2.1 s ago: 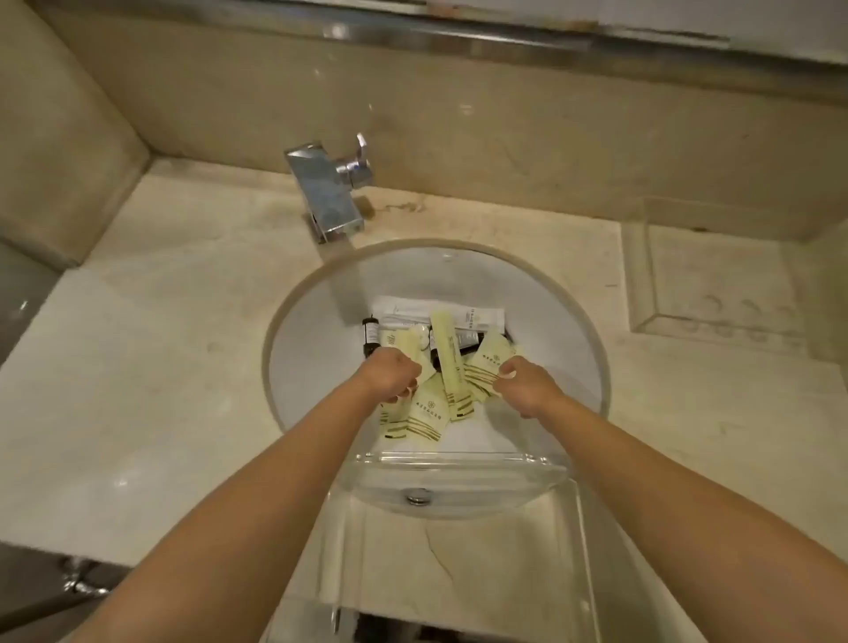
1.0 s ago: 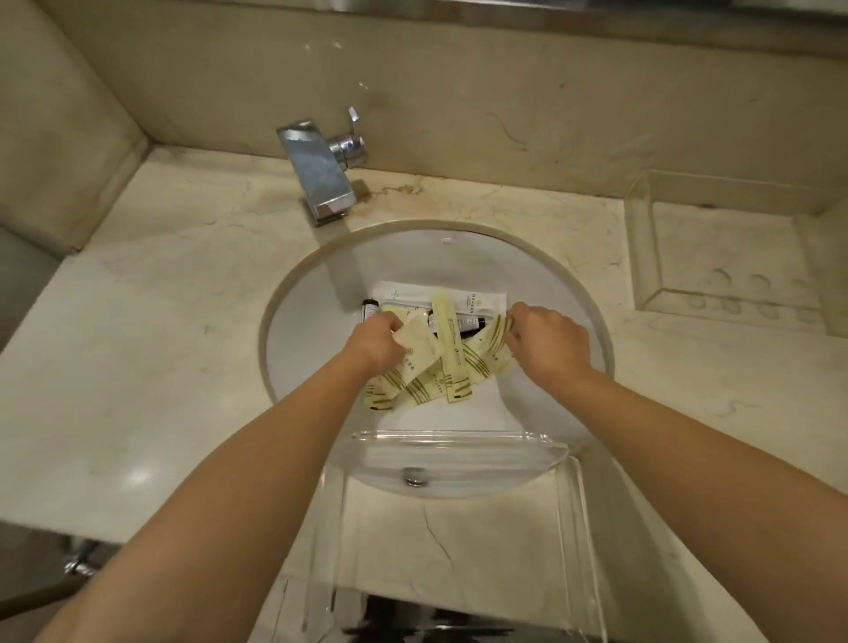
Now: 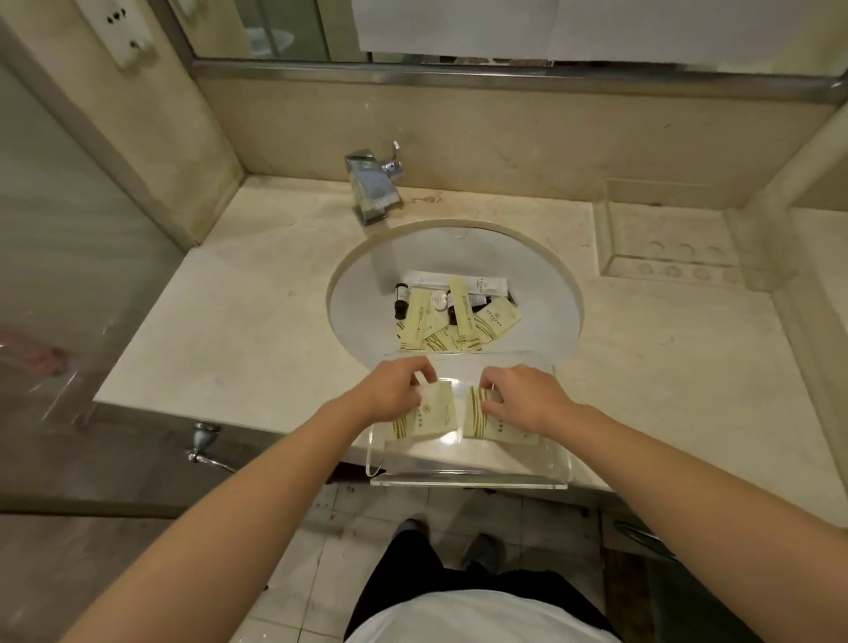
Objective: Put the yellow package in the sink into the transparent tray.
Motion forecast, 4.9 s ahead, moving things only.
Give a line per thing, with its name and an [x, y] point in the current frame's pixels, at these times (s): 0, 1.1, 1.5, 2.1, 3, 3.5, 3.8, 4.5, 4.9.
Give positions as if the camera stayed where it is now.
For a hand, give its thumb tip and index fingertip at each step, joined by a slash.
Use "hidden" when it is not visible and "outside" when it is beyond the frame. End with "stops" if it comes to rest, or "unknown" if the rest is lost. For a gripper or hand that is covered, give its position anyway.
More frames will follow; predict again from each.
square yellow packet: [427, 411] [436, 448] [423, 454] [427, 447] stops
square yellow packet: [493, 418] [477, 454] [479, 457] [502, 442] stops
square yellow packet: [432, 326] [432, 326] [432, 326] [432, 326] [432, 326] [432, 326] [437, 322] [389, 323] [381, 328]
left hand: [415, 392]/[434, 381] [432, 440]/[435, 409] [433, 436]/[437, 414] [441, 367]/[436, 363] [423, 317]/[420, 320] [434, 327]/[432, 312] [440, 331]/[426, 308] [417, 328]/[415, 316] [410, 323]/[414, 320]
right hand: [482, 397]/[481, 384] [466, 435]/[463, 425] [462, 435]/[458, 423] [464, 378]/[470, 386] [490, 320]/[494, 321] [481, 326]/[476, 301] [487, 326]/[479, 305] [504, 311]/[500, 310] [502, 317]/[504, 317]

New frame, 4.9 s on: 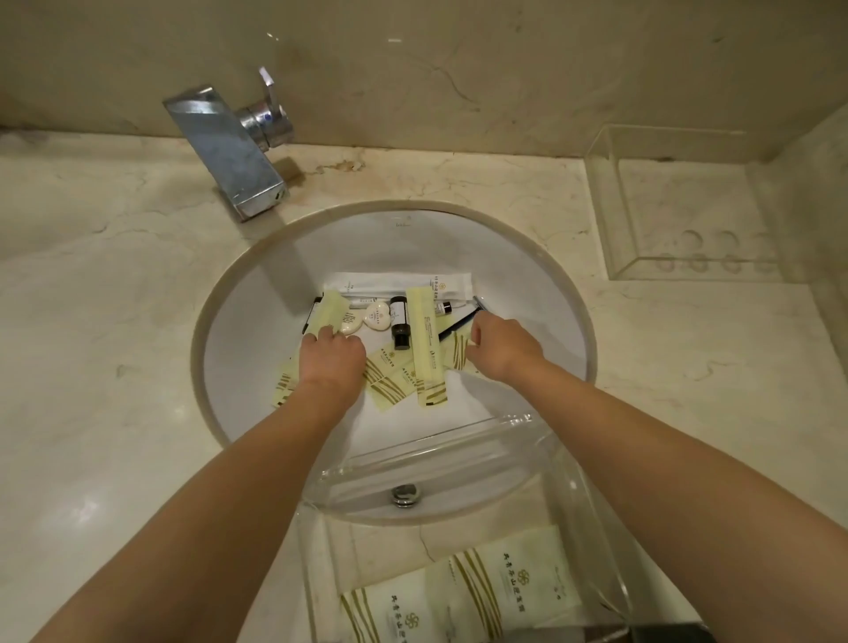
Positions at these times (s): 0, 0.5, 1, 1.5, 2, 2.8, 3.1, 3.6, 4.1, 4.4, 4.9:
square yellow packet: [299, 375] [375, 335] [369, 372] [385, 549] [399, 602] [402, 609] [408, 609] [401, 610] stops
square yellow packet: [462, 347] [476, 338] [490, 342] [513, 518] [512, 577] [507, 582] [506, 581] [513, 579] stops
long yellow packet: [319, 334] [319, 334] [319, 334] [319, 334] [319, 334] [319, 334] [319, 334] [319, 334] [319, 334] [319, 334] [348, 333]
left hand: [343, 361]/[347, 350] [354, 306]/[360, 314] [360, 320]/[372, 331] [406, 503]/[402, 511] [420, 559]/[420, 549] [408, 610]/[404, 565] [410, 608]/[407, 569] [422, 547]/[413, 520] [342, 421]/[344, 411] [326, 398]/[317, 382] [345, 385]/[336, 368]
right hand: [475, 343]/[477, 342] [477, 312]/[474, 302] [483, 331]/[478, 325] [479, 517]/[478, 514] [479, 576]/[468, 561] [499, 604]/[468, 535] [493, 600]/[472, 539] [456, 507]/[449, 502] [440, 404]/[432, 415] [424, 378]/[423, 383] [422, 384]/[421, 361]

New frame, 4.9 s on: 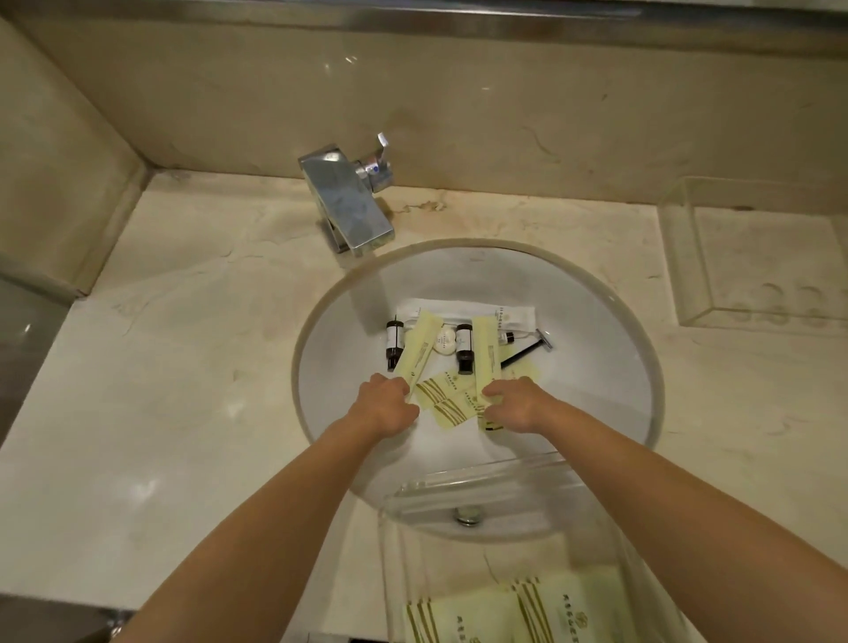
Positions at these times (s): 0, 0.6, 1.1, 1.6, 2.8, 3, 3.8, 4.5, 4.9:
long yellow packet: [415, 354] [413, 370] [434, 352] [453, 413] [501, 561] [489, 566] stops
long yellow packet: [486, 365] [496, 366] [506, 367] [537, 387] [577, 463] [551, 483] [497, 511] [489, 523] [486, 519]
left hand: [414, 403]/[405, 386] [404, 399]/[407, 392] [408, 398]/[412, 381] [449, 427]/[437, 449] [442, 538]/[463, 526] [449, 530]/[443, 493] [401, 496]/[413, 496] [414, 519]/[376, 492] [418, 526]/[378, 491]
right hand: [485, 409]/[483, 387] [493, 382]/[488, 389] [488, 385]/[492, 367] [514, 378]/[503, 398] [574, 473]/[575, 473] [562, 477]/[552, 485] [574, 499]/[571, 502] [573, 495]/[580, 496] [561, 495]/[573, 497]

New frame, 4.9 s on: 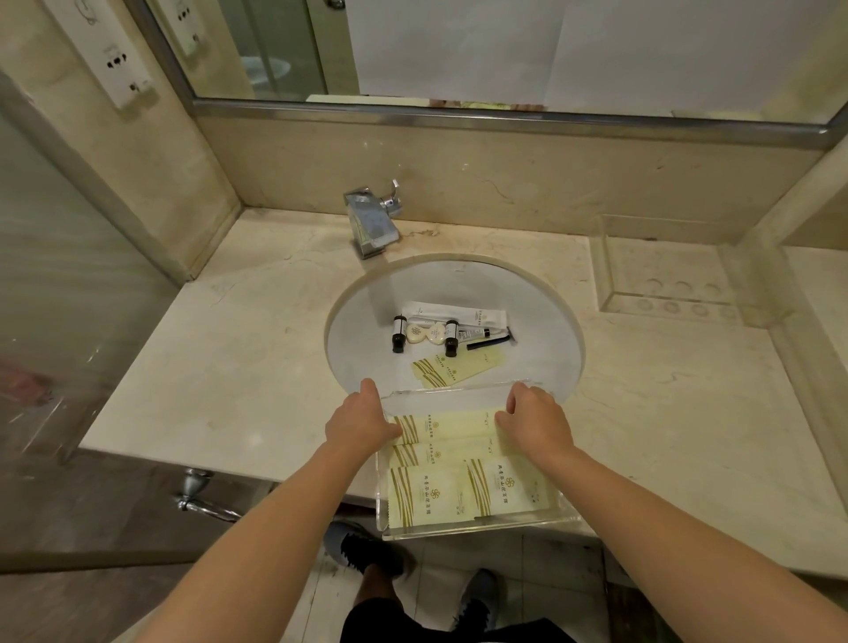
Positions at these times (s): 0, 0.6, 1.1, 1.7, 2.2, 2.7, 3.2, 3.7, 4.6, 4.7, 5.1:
long yellow packet: [457, 365] [457, 365] [457, 365] [457, 365] [457, 365] [460, 363] [447, 340] [450, 304] [451, 432] [454, 436] [450, 452]
long yellow packet: hidden hidden hidden hidden hidden [501, 354] [476, 378] [502, 324] [531, 384] [527, 390] [500, 395]
left hand: [401, 429]/[376, 403] [420, 393]/[388, 377] [422, 363]/[415, 364] [414, 350]/[412, 352] [442, 380]/[425, 354] [441, 383]/[442, 379] [427, 361]/[435, 360] [427, 328]/[438, 322] [399, 422]/[420, 411] [395, 425]/[419, 421] [405, 429]/[417, 417]
right hand: [503, 411]/[511, 411] [507, 374]/[511, 379] [512, 350]/[511, 359] [485, 365]/[491, 365] [464, 377]/[465, 358] [470, 374]/[472, 370] [499, 361]/[493, 360] [502, 310]/[561, 273] [551, 338]/[529, 369] [525, 352]/[521, 369] [509, 395]/[509, 396]

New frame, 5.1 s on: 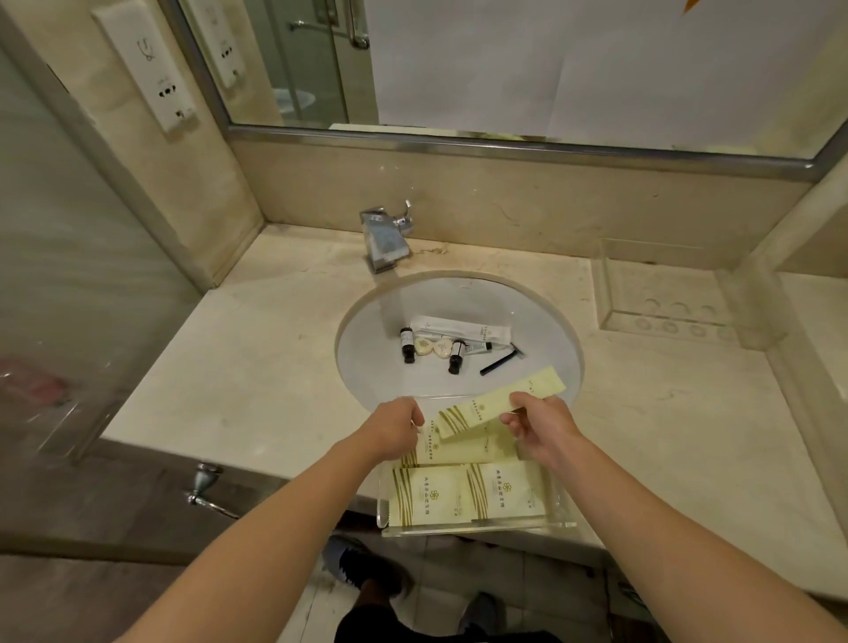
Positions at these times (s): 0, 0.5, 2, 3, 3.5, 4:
long yellow packet: [500, 402] [473, 403] [451, 428] stops
left hand: [408, 431]/[420, 422] [408, 416]/[410, 400] [410, 454]/[390, 422] [409, 446]/[388, 422] [399, 404]/[381, 401] [395, 372]/[386, 373]
right hand: [508, 403]/[508, 404] [492, 402]/[483, 410] [510, 427]/[510, 417] [475, 454]/[494, 452] [495, 409]/[501, 423] [493, 356]/[493, 364]

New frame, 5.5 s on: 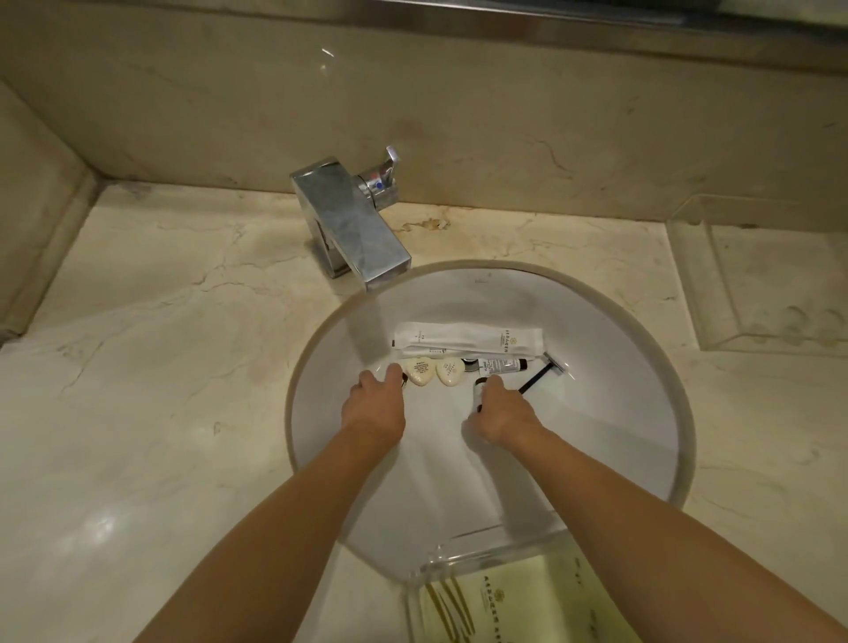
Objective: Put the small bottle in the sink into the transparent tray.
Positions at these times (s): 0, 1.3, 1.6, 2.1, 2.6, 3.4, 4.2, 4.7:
small dark bottle with white label: [391, 375] [529, 516] [545, 570] outside outside outside outside outside
small dark bottle with white label: [481, 394] [569, 464] [601, 515] [579, 593] outside outside outside outside
left hand: [388, 404]/[389, 379] [510, 480]/[490, 468] [527, 516]/[501, 537] outside/[494, 623] outside outside outside outside
right hand: [476, 417]/[486, 400] [585, 456]/[567, 450] [614, 527]/[606, 505] [593, 608]/[591, 586] outside outside/[548, 632] outside outside

